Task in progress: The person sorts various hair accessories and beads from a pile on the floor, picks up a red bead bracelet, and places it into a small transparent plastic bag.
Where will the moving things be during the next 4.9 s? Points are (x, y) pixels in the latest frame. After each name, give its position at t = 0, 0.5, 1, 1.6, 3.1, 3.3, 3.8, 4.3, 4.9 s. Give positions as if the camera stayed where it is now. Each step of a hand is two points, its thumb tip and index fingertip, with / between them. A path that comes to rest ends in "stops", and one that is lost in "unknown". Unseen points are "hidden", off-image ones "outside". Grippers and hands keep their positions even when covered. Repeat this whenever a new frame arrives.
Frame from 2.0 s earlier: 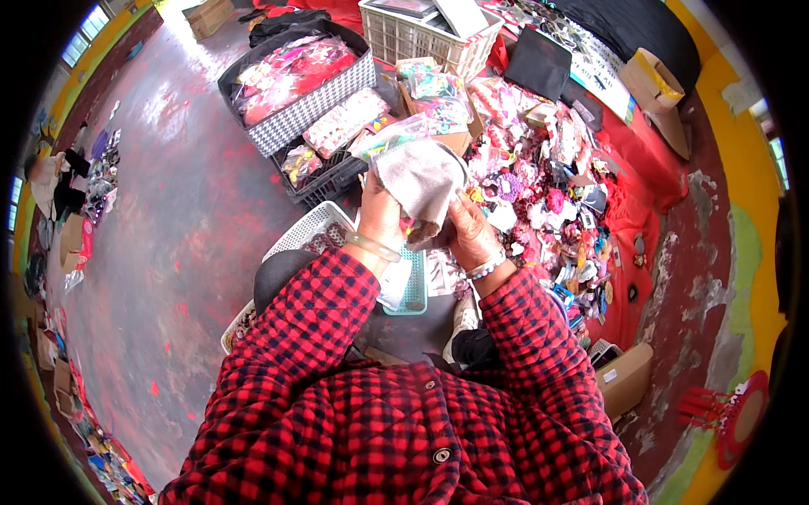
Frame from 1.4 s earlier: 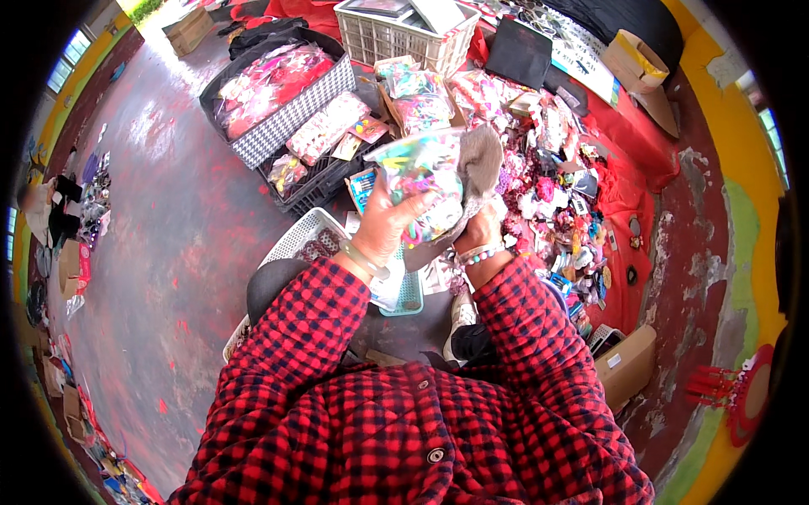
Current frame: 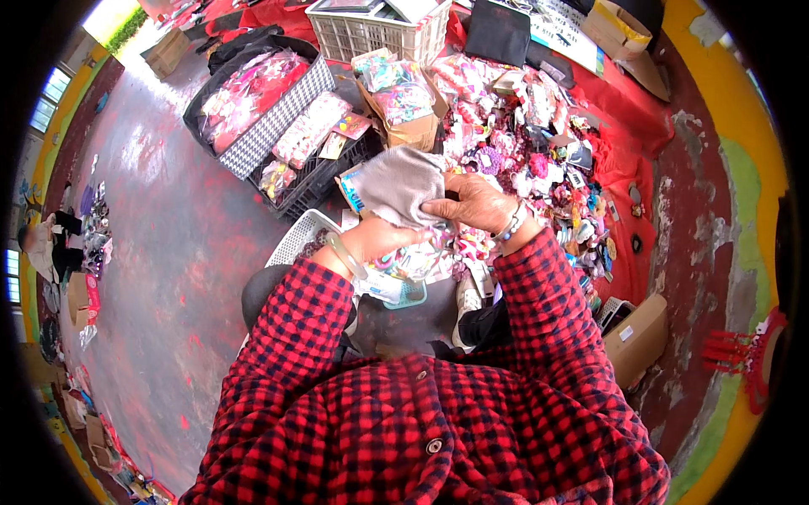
grey cleaning cloth: (398, 186) (411, 177) (415, 178) (481, 142) (463, 137) (466, 133) (486, 118) (385, 213) (379, 216)
clear bag of colourful hair clips: (407, 250) (414, 238) (417, 239) (417, 212) (417, 217) (419, 215) (385, 185) (370, 156) (347, 141)
left hand: (426, 237)/(437, 210) (423, 229)/(425, 179) (424, 228)/(429, 190) (414, 220)/(419, 193) (420, 226)/(429, 201) (420, 224)/(428, 199) (370, 165)/(395, 162) (379, 157)/(415, 144) (345, 158)/(378, 148)
right hand: (427, 208)/(429, 202) (424, 186)/(421, 173) (428, 175)/(419, 166) (497, 133)/(490, 124) (455, 161)/(453, 151) (459, 151)/(462, 143) (489, 145)/(473, 135) (412, 179)/(447, 125) (418, 181)/(390, 170)

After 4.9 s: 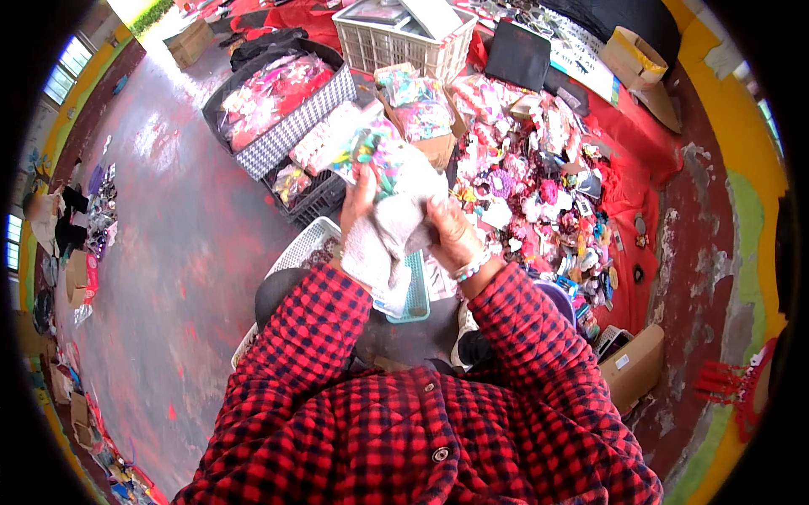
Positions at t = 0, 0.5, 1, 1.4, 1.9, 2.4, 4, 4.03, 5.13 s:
grey cleaning cloth: (394, 230) (422, 249) (461, 278) (473, 253) (487, 252) (486, 244) (519, 398) (519, 399) hidden
clear bag of colourful hair clips: (374, 154) (376, 158) (391, 47) (414, 81) stops
left hand: (365, 169)/(398, 162) (364, 155)/(379, 148) (388, 59)/(382, 52) (413, 70)/(405, 65) (394, 73)/(387, 64) (473, 225)/(485, 227) (409, 254)/(407, 263) (413, 256)/(411, 266) (411, 286)/(412, 297)
right hand: (436, 199)/(408, 185) (418, 205)/(410, 219) (451, 262)/(449, 266) (466, 234)/(459, 240) (481, 225)/(473, 232) (495, 249)/(490, 222) (543, 394)/(545, 393) (543, 387)/(544, 386) (512, 242)/(514, 237)

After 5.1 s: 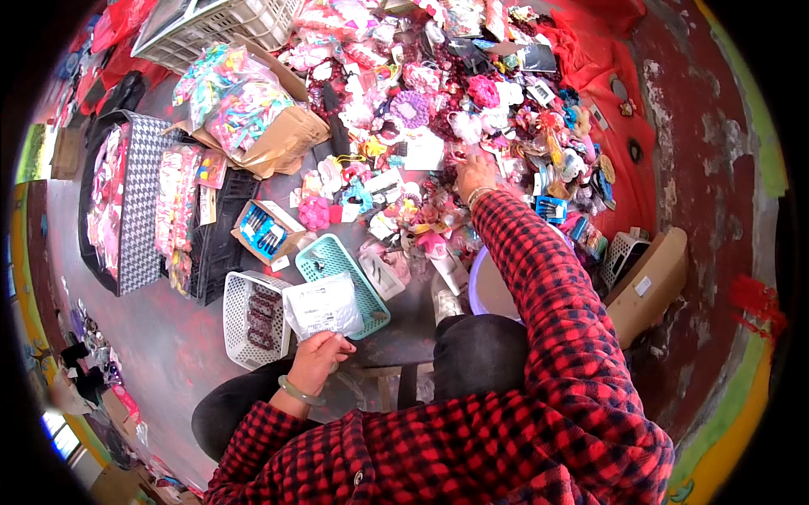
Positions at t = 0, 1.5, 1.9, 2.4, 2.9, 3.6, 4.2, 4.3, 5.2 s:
grey cleaning cloth: hidden (550, 382) (543, 359) (571, 367) outside (227, 417) (259, 385) (283, 377) (309, 351)
red bead bracelet: (460, 159) (339, 347) (318, 323) (350, 400) (303, 468) (290, 424) (282, 387) (288, 386) (245, 364)
left hand: (337, 337)/(347, 345) (327, 336)/(343, 308) (304, 311)/(311, 305) (308, 397)/(340, 380) (273, 478)/(286, 444) (247, 408)/(252, 385) (275, 380)/(291, 366) (271, 376)/(287, 360) (212, 353)/(224, 343)
right hand: (460, 178)/(461, 169) (590, 353)/(584, 346) (559, 366)/(565, 357) (591, 352)/(589, 353) outside (240, 421)/(207, 367) (250, 351)/(278, 338) (251, 322)/(271, 322) (282, 259)/(252, 279)

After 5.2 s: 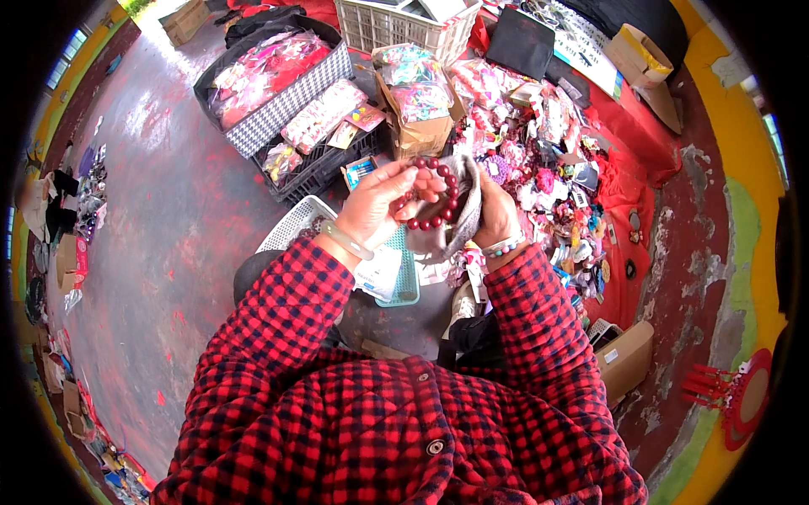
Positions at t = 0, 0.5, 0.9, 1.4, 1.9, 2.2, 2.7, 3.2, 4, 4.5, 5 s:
grey cleaning cloth: (460, 215) (441, 207) (460, 218) (438, 209) (447, 212) (443, 203) (458, 215) (438, 217) (442, 212) (446, 215) (451, 217)
red bead bracelet: (426, 193) (420, 220) (426, 200) (416, 220) (415, 200) (415, 211) (421, 201) (415, 226) (416, 214) (415, 201) (422, 231)
left hand: (411, 174)/(427, 173) (425, 179)/(439, 194) (412, 168)/(425, 190) (418, 173)/(437, 201) (402, 164)/(420, 181) (412, 174)/(428, 178) (399, 166)/(423, 181) (423, 177)/(433, 212) (414, 180)/(435, 198) (396, 169)/(420, 170) (426, 183)/(439, 203)
right hand: (478, 163)/(446, 165) (445, 183)/(442, 182) (480, 164)/(448, 167) (444, 186)/(439, 191) (467, 168)/(436, 166) (444, 186)/(438, 178) (481, 162)/(451, 162) (440, 184)/(436, 190) (444, 184)/(436, 186) (472, 166)/(445, 163) (458, 173)/(445, 175)

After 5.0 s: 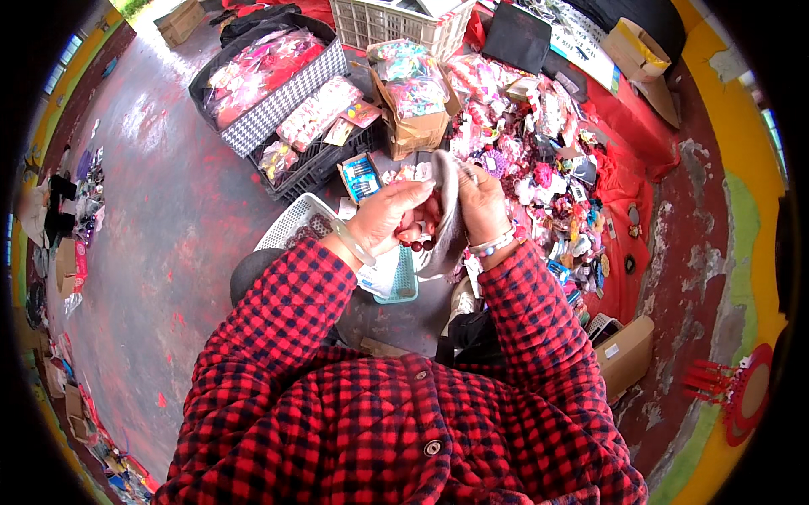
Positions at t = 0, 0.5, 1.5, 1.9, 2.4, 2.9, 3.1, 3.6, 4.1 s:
grey cleaning cloth: (447, 212) (432, 200) (439, 203) (465, 195) (434, 213) (457, 191) (458, 198) (438, 193) (457, 200)
red bead bracelet: (418, 227) (410, 223) (414, 217) (406, 183) (407, 193) (426, 207) (408, 185) (415, 200) (405, 181)
left hand: (422, 179)/(435, 199) (415, 175)/(435, 180) (413, 172)/(432, 189) (376, 148)/(396, 175) (385, 160)/(408, 184) (415, 172)/(433, 186) (387, 154)/(414, 166) (399, 160)/(423, 197) (375, 146)/(397, 178)
right hand: (454, 168)/(441, 170) (437, 183)/(439, 178) (440, 182)/(435, 181) (482, 161)/(465, 149) (439, 190)/(433, 163) (462, 167)/(452, 166) (482, 156)/(460, 154) (442, 179)/(442, 177) (481, 156)/(457, 156)

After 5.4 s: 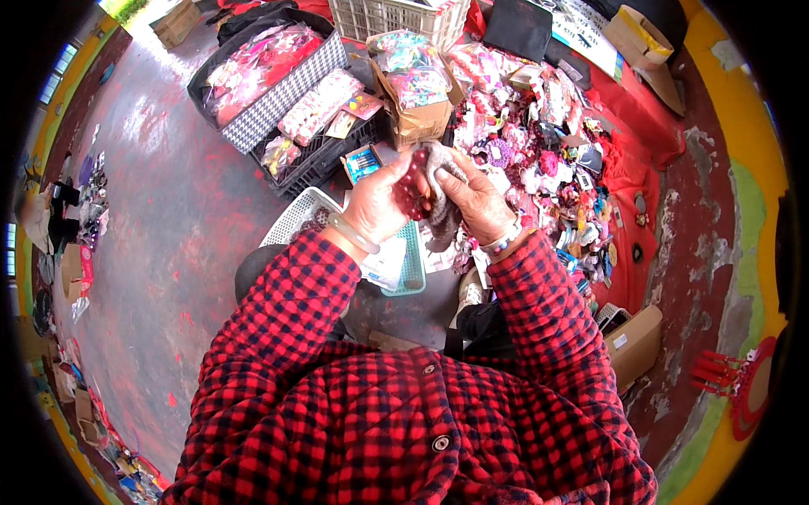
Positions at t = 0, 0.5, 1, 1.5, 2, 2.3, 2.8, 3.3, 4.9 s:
grey cleaning cloth: (442, 196) (455, 209) (488, 180) (489, 170) (427, 174) (468, 163) (432, 178) (424, 165) (409, 171)
red bead bracelet: (416, 187) (426, 207) (421, 182) (441, 211) (449, 195) (455, 185) (446, 166) (440, 165) hidden
left hand: (397, 149)/(416, 172) (419, 162)/(440, 177) (400, 148)/(433, 155) (431, 174)/(454, 184) (412, 141)/(440, 136) (425, 145)/(443, 133) (425, 171)/(432, 161) (402, 122)/(434, 118) (416, 157)/(440, 138)
right hand: (446, 170)/(432, 160) (468, 151)/(453, 166) (514, 141)/(500, 120) (481, 164)/(494, 149) (448, 149)/(447, 128) (481, 139)/(450, 132) (488, 139)/(448, 126) (495, 146)/(469, 133) (412, 187)/(425, 134)

